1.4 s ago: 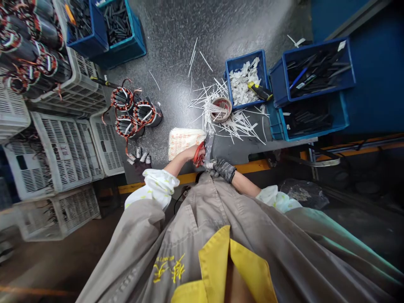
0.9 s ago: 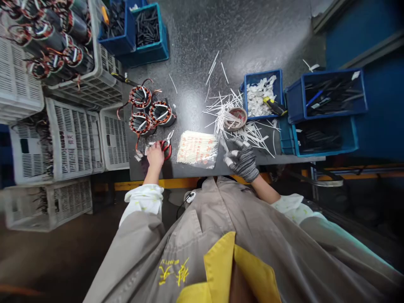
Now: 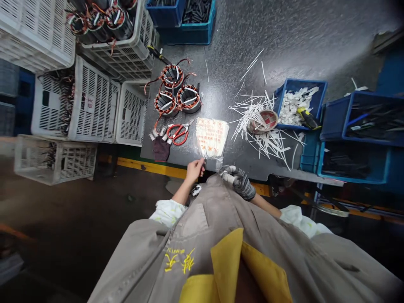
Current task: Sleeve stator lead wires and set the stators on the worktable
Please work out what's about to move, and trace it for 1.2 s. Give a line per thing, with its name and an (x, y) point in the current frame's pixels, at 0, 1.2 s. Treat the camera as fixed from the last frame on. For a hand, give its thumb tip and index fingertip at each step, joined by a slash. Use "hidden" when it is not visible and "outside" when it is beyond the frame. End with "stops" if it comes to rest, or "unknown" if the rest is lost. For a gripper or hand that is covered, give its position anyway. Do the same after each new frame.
left hand: (202, 155)/(202, 162) (200, 153)/(199, 151)
right hand: (218, 172)/(225, 175) (217, 185)/(221, 186)

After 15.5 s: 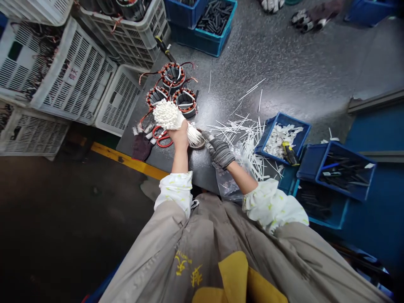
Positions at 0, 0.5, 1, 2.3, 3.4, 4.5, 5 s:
bundle of white insulation sleeves: (172, 118) (169, 118) (178, 122) (191, 134) (188, 139) stops
round brown tape-roll holder: (197, 140) (195, 141) (196, 140) hidden (184, 148) hidden hidden
small bunch of white sleeves: hidden hidden hidden hidden (163, 144) (141, 154) (151, 159)
left hand: (187, 116)/(180, 120) (184, 116)/(179, 122) (195, 125)/(185, 122) (195, 138)/(190, 132) (163, 141)/(172, 131) (122, 147)/(135, 144) (138, 156)/(159, 150)
right hand: (208, 143)/(199, 132) (211, 139)/(206, 132) (198, 149)/(200, 146) (177, 139)/(179, 122) unknown

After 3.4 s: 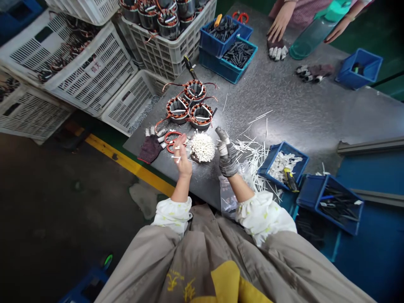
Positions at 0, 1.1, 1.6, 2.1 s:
small bunch of white sleeves: (179, 149) (155, 155) (170, 162) (163, 175)
left hand: (181, 146)/(188, 139) (140, 144)/(151, 144) (163, 157)/(177, 155) (167, 168)/(176, 174)

